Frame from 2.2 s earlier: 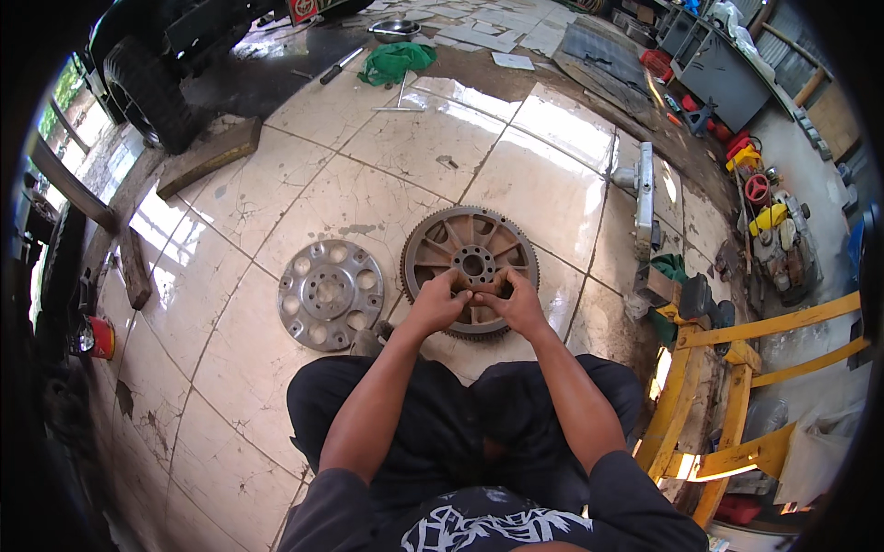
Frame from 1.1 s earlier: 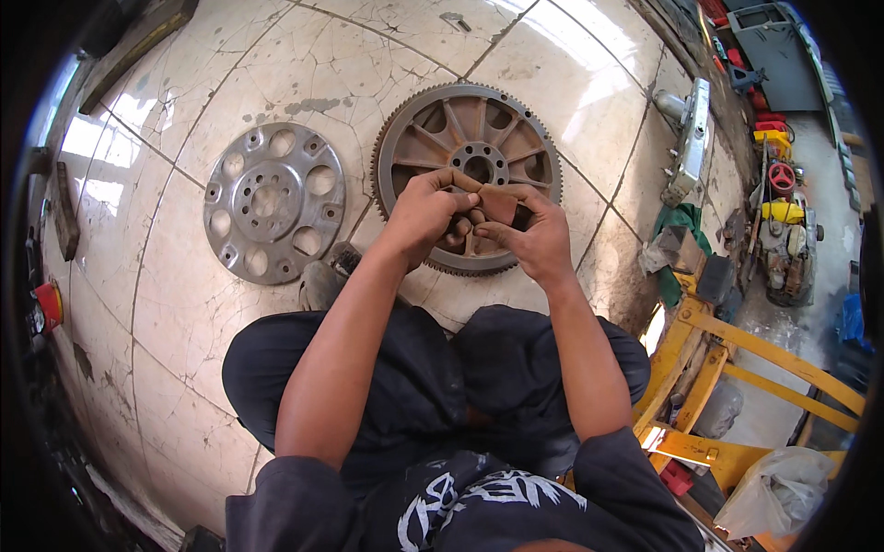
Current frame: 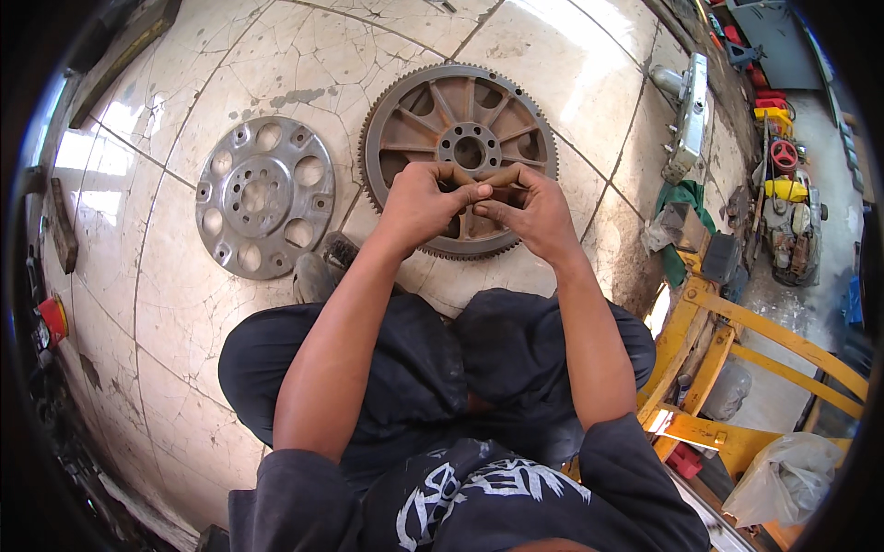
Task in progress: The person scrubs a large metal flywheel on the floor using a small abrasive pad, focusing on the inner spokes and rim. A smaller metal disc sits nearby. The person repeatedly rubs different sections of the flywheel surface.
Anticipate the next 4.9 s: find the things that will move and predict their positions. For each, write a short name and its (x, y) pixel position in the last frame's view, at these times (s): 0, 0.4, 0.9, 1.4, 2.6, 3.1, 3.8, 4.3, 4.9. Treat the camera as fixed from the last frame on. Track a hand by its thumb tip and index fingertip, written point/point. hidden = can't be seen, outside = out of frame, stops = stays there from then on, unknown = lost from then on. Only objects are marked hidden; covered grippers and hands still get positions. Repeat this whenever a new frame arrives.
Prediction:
small reddish-brown abrasive pad: (492, 190) (478, 180) (476, 181) (473, 179) (459, 192) (465, 192) (452, 200) (465, 195) (463, 199)
left hand: (483, 191)/(469, 197) (474, 181)/(473, 172) (469, 176)/(466, 169) (466, 184)/(468, 172) (444, 188)/(440, 183) (411, 150)/(384, 130) (410, 158)/(357, 132) stops
right hand: (476, 206)/(482, 180) (486, 185)/(486, 178) (478, 191)/(483, 184) (480, 187)/(480, 171) (469, 202)/(465, 187) (468, 202)/(464, 186) (460, 213)/(453, 198) (464, 204)/(456, 190) (462, 213)/(454, 197)

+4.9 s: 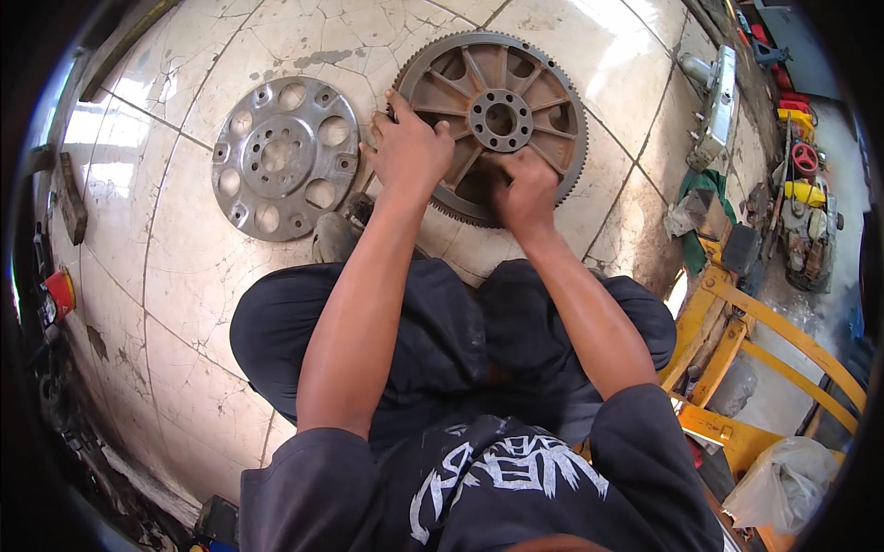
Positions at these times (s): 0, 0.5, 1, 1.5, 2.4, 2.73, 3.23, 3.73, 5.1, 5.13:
small reddish-brown abrasive pad: (493, 164) (495, 159) (488, 165) (481, 170) (480, 162) (467, 169) (485, 142) (493, 132) (487, 159) (483, 160)
right hand: (492, 178)/(484, 161) (489, 166)/(490, 156) (488, 167)/(485, 156) (484, 174)/(482, 161) (473, 170)/(474, 158) (474, 180)/(465, 165) (482, 153)/(479, 140) (490, 154)/(487, 151) (493, 157)/(486, 154) (492, 164)/(485, 161)

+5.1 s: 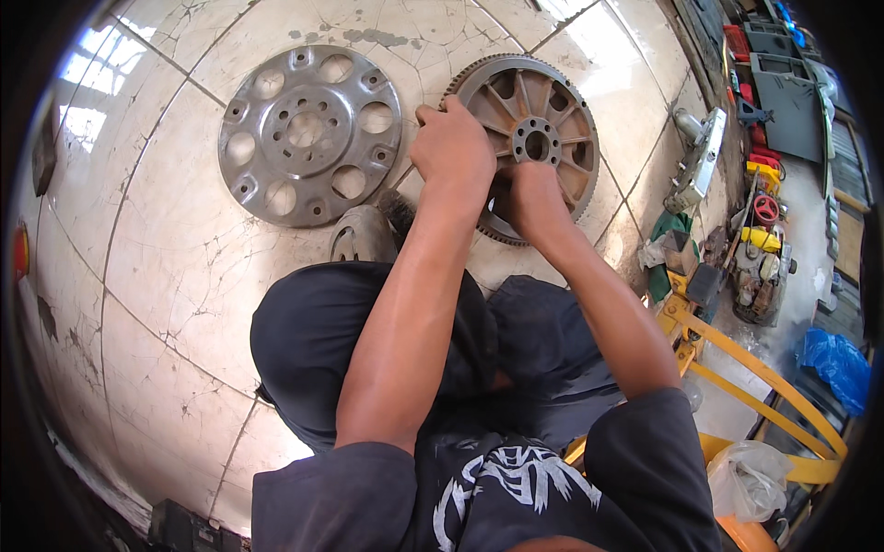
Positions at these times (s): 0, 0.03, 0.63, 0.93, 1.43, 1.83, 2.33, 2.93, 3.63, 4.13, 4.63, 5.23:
small reddish-brown abrasive pad: (506, 174) (501, 174) (515, 154) (510, 160) (502, 170) (496, 179) (576, 176) (512, 123) (451, 169) (463, 165) (474, 147) (480, 151)
left hand: (472, 137)/(445, 110) (470, 138)/(443, 111) (469, 127)/(445, 108) (474, 129)/(445, 112) (471, 131)/(435, 103) (466, 125)/(444, 114) (471, 117)/(442, 106) (496, 109)/(496, 124) (456, 173)/(453, 160) (461, 167)/(468, 159) (472, 159)/(482, 144) (482, 160)/(488, 148)
right hand: (513, 173)/(505, 169) (510, 179)/(503, 176) (511, 167)/(511, 165) (511, 172)/(506, 165) (505, 178)/(498, 171) (505, 183)/(494, 176) (568, 169)/(564, 163) (516, 135)/(550, 101) (557, 139)/(583, 101) (567, 130)/(586, 106) (565, 117)/(584, 96) (584, 114)/(592, 111)

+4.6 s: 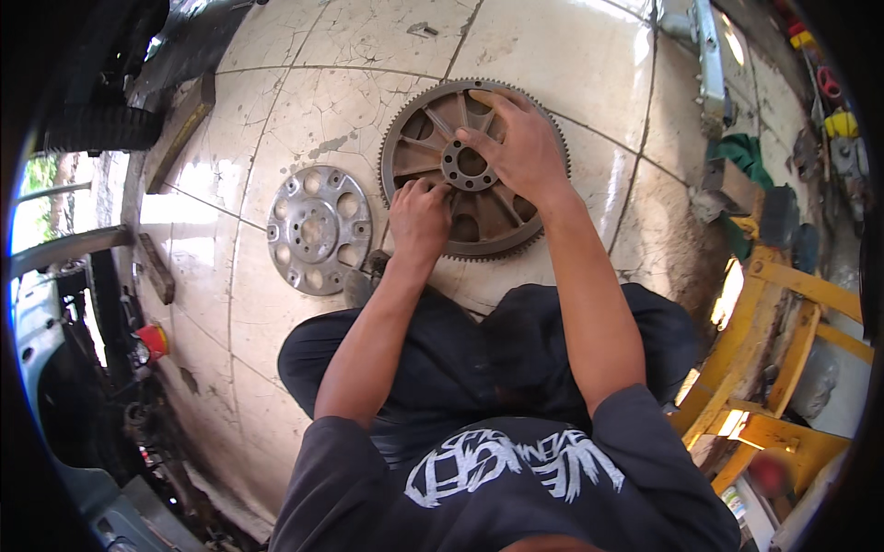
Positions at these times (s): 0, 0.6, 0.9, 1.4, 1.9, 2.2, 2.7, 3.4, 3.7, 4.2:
small reddish-brown abrasive pad: (441, 192) (448, 192) (442, 191) (445, 195) (440, 202) (434, 216) (439, 208) (435, 220) (434, 202) (437, 212)
left hand: (443, 203)/(447, 186) (455, 198)/(454, 186) (447, 196)/(444, 185) (444, 202)/(448, 191) (441, 204)/(441, 195) (436, 212)/(437, 203) (439, 210)/(440, 200) (436, 221)/(438, 215) (435, 205)/(436, 198) (437, 214)/(436, 206)
right hand: (458, 133)/(485, 95) (508, 107)/(531, 93) (514, 110)/(541, 93) (519, 128)/(552, 113) (520, 120)/(551, 112) (522, 120)/(552, 112) (517, 119)/(550, 111) (517, 120)/(554, 111) (515, 120)/(551, 111) (524, 117)/(553, 108)

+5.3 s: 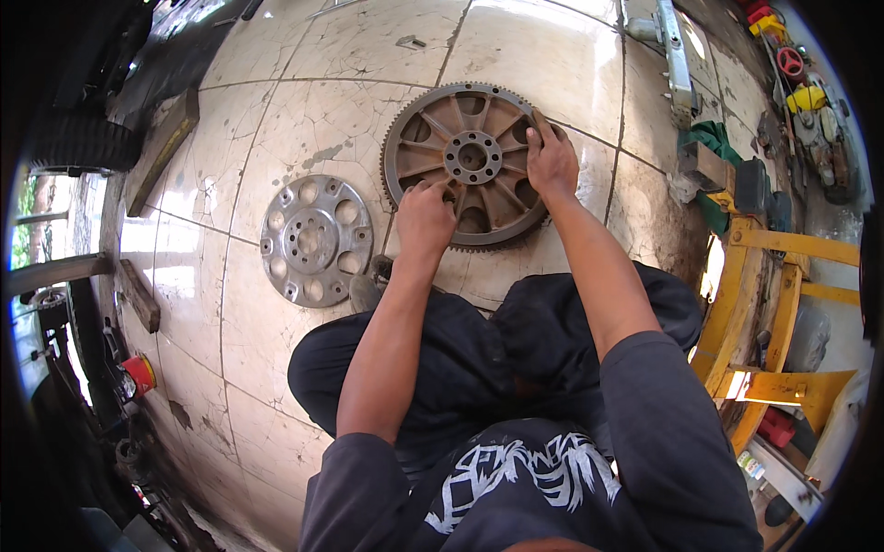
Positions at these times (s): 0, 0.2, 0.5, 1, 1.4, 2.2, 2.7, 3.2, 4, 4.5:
left hand: (446, 204)/(446, 191) (443, 211)/(443, 204) (442, 202)/(437, 195) (444, 191)/(438, 179) (456, 189)/(447, 172) (454, 182)/(447, 174) (458, 188)/(448, 188) (453, 205)/(447, 193) (451, 215)/(443, 195) (445, 211)/(442, 194)

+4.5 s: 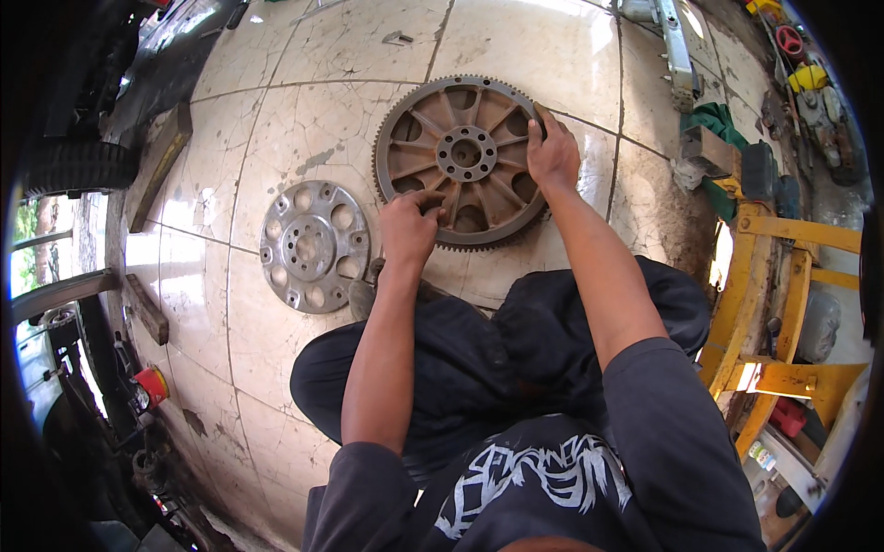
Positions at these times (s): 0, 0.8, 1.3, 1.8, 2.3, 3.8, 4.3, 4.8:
small reddish-brown abrasive pad: (431, 206) (435, 197) (440, 201) hidden hidden hidden hidden (448, 174)
left hand: (437, 212)/(433, 196) (440, 207)/(438, 194) (436, 215)/(440, 203) (437, 211)/(443, 198) (443, 209)/(444, 198) (450, 210)/(451, 203) (447, 201)/(445, 196) (463, 173)/(457, 165)

